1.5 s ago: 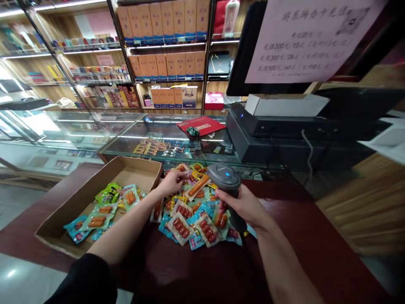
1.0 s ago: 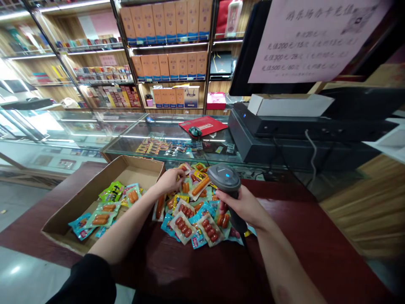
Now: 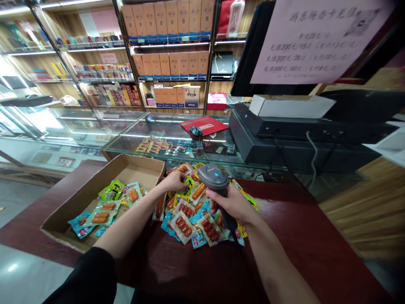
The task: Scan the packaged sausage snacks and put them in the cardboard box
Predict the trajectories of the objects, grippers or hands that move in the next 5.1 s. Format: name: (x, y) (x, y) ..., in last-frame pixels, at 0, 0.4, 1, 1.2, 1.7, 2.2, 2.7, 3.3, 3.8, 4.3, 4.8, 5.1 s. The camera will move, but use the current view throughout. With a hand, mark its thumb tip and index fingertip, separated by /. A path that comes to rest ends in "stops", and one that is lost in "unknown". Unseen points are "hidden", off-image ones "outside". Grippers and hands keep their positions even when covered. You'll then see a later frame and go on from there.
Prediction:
gray handheld barcode scanner: (216, 186) (209, 185) (203, 188) (204, 187) (201, 193) (208, 187) (227, 180) (219, 181) (214, 183) (198, 195) stops
lime green snack packet: (189, 182) (182, 165) (182, 166) (182, 164) (131, 158) (112, 192) stops
small yellow sausage packet: hidden hidden hidden hidden hidden hidden hidden hidden (183, 172) (171, 163) stops
left hand: (188, 186)/(184, 186) (180, 164)/(172, 167) (181, 168)/(181, 164) (182, 167)/(182, 163) (124, 161)/(122, 156) (135, 162)/(134, 157) (188, 167)/(187, 165) unknown
right hand: (205, 192)/(211, 196) (198, 192)/(204, 194) (193, 195)/(199, 197) (193, 195)/(199, 196) (188, 201)/(196, 205) (196, 195)/(202, 199) (215, 183)/(219, 189) (208, 187)/(214, 189) (204, 190)/(209, 192) (189, 205)/(195, 204) (188, 205)/(194, 207) (189, 204)/(195, 204)

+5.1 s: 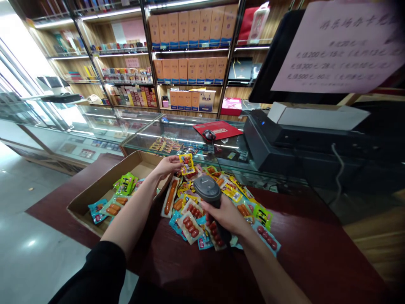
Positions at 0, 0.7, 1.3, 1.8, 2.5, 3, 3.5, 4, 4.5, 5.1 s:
gray handheld barcode scanner: (211, 196) (208, 201) (229, 189) (228, 186) (227, 187) (226, 187) (215, 193) (213, 194) (215, 196) (212, 200)
small yellow sausage packet: (187, 164) (137, 165) (136, 177) (136, 187) (136, 187) (136, 187) (136, 187) (136, 187) (136, 187) hidden
small yellow sausage packet: hidden (192, 173) (192, 173) (192, 173) (195, 172) (197, 173) (193, 169) (192, 169) (192, 164) (136, 185)
left hand: (186, 166)/(183, 162) (132, 166)/(132, 162) (175, 164)/(174, 160) (194, 168)/(193, 165) (194, 182)/(197, 180) (193, 187)/(195, 180) (196, 171)/(194, 167) (195, 170)/(193, 167) (193, 165)/(191, 162) (130, 160)/(129, 157)
right hand: (200, 204)/(205, 205) (194, 211)/(203, 216) (214, 196)/(219, 201) (216, 192)/(221, 196) (215, 191)/(220, 198) (214, 193)/(219, 198) (206, 200)/(211, 203) (204, 201)/(208, 204) (204, 202)/(209, 201) (200, 205)/(207, 210)

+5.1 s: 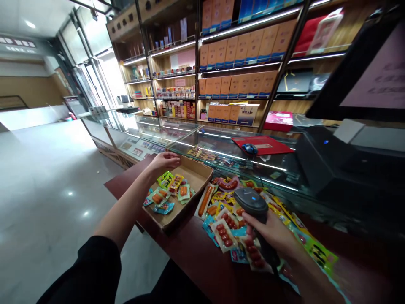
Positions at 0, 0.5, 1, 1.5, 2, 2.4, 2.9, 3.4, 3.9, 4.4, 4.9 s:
gray handheld barcode scanner: (254, 211) (290, 204) (289, 204) (290, 205) (294, 204) (264, 198) (255, 195) (257, 198) (244, 200) (294, 201) (292, 202)
long yellow sausage stick packet: (249, 205) (249, 205) (249, 205) (255, 203) (251, 185) (230, 176) (228, 180) (223, 172) (170, 181) stops
left hand: (181, 160)/(179, 158) (239, 174)/(234, 172) (242, 196)/(241, 196) (255, 217)/(253, 204) (251, 190)/(249, 189) (236, 182)/(231, 181) (231, 187)/(226, 185) (226, 176)/(224, 175) (177, 159)/(176, 158) (243, 184)/(240, 181) (243, 207)/(246, 203)
right hand: (241, 213)/(247, 220) (273, 204)/(279, 218) (272, 204)/(278, 215) (274, 204)/(280, 215) (276, 203)/(282, 214) (251, 198)/(254, 207) (241, 198)/(247, 207) (239, 199)/(243, 208) (230, 202)/(236, 213) (277, 203)/(280, 215) (275, 202)/(277, 211)

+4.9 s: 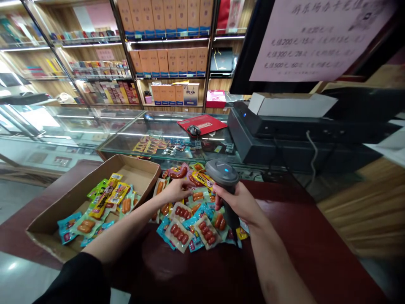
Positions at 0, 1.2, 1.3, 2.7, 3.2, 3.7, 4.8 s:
gray handheld barcode scanner: (225, 181) (207, 187) (196, 189) (183, 193) (199, 188) (221, 184) (215, 186)
lime green snack packet: (198, 196) (178, 166) (174, 164) (121, 160) (138, 190) (138, 190) hidden
red curved sausage packet: hidden (188, 196) (188, 196) (188, 196) (188, 196) (189, 195) (180, 168)
left hand: (193, 192)/(195, 187) (178, 169)/(177, 171) (171, 165)/(172, 166) (108, 163)/(110, 160) (142, 166)/(144, 163) (192, 191)/(191, 188) (179, 167)/(180, 163)
right hand: (212, 186)/(215, 193) (195, 194)/(200, 197) (184, 197)/(189, 198) (167, 203)/(177, 206) (185, 196)/(192, 201) (209, 189)/(214, 192) (203, 194)/(209, 196)

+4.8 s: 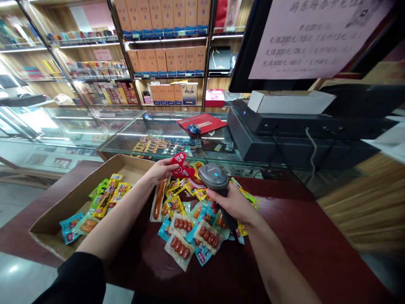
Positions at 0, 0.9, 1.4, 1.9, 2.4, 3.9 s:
gray handheld barcode scanner: (216, 184) (206, 193) (208, 189) (209, 188) (204, 194) (218, 184)
red curved sausage packet: (182, 167) (173, 157) (179, 162) (180, 162) (129, 158) (121, 195)
left hand: (180, 166)/(182, 162) (171, 158)/(167, 155) (178, 163)/(173, 157) (178, 163)/(173, 157) (118, 164)/(115, 160) (174, 187)/(182, 179)
right hand: (206, 192)/(211, 193) (195, 202)/(198, 200) (198, 198)/(203, 201) (198, 197)/(205, 198) (190, 203)/(198, 209) (206, 191)/(212, 196)

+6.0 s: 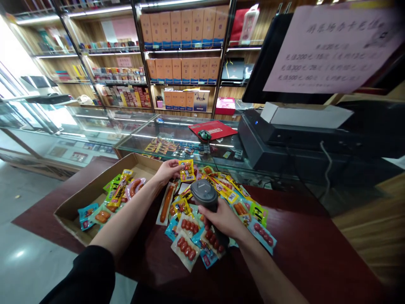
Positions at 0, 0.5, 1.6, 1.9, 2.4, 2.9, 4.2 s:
gray handheld barcode scanner: (208, 199) (206, 202) (231, 188) (236, 186) (239, 186) hidden (201, 205)
small yellow sausage packet: (187, 171) (149, 160) (153, 187) (153, 187) (153, 187) hidden hidden
left hand: (186, 166)/(183, 166) (144, 157)/(144, 156) (196, 175)/(195, 175) (192, 181)/(201, 175) (197, 192)/(202, 186) (191, 183)/(196, 180) (180, 174)/(182, 170)
right hand: (198, 208)/(202, 209) (195, 211)/(201, 214) (218, 193)/(224, 196) (224, 189)/(229, 194) (226, 189)/(230, 196) unknown

